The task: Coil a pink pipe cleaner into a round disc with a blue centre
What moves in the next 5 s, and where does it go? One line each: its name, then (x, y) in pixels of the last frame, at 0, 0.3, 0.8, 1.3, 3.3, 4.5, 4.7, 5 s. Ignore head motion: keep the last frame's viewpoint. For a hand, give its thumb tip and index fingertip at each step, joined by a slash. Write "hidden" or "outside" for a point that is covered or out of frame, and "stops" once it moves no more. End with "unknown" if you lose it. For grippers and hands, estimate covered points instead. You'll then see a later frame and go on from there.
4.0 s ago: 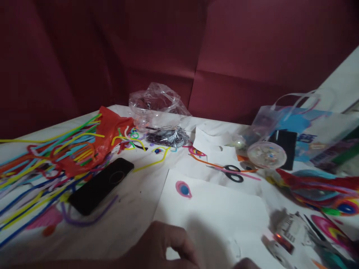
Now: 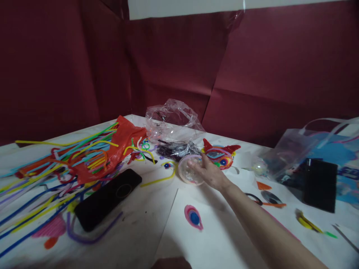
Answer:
round clear plastic bead container with cream base: (191, 170) (193, 170) (192, 170) (212, 186) (171, 182) (181, 178) stops
right hand: (191, 161)/(194, 157) (209, 170)/(211, 163) (193, 165)/(196, 155) (224, 168)/(204, 169) unknown

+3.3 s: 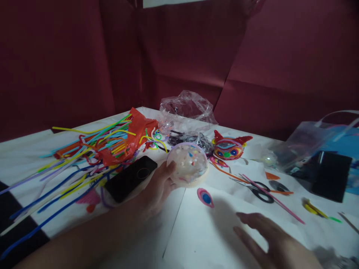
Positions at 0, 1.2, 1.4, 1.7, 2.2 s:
round clear plastic bead container with cream base: (187, 164) (195, 163) stops
left hand: (173, 158)/(183, 156) (208, 220)/(207, 185) (207, 228)/(207, 188) (205, 230)/(205, 187) (207, 218)/(208, 189)

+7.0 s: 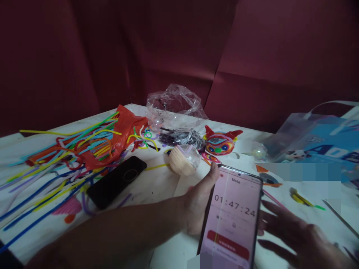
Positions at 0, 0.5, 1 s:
left hand: (206, 162)/(263, 201) (207, 163)/(286, 207) (206, 157)/(232, 178)

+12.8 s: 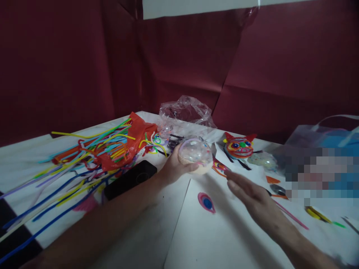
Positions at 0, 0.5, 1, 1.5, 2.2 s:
round clear plastic bead container with cream base: (196, 155) (187, 157) (192, 166) stops
left hand: (204, 167)/(193, 144) (192, 166)/(185, 147) (199, 208)/(208, 185) (205, 216)/(209, 186) (203, 219)/(206, 189)
right hand: (227, 184)/(221, 172) (212, 246)/(210, 215) (212, 251)/(211, 217) (210, 254)/(210, 217) (205, 257)/(208, 214)

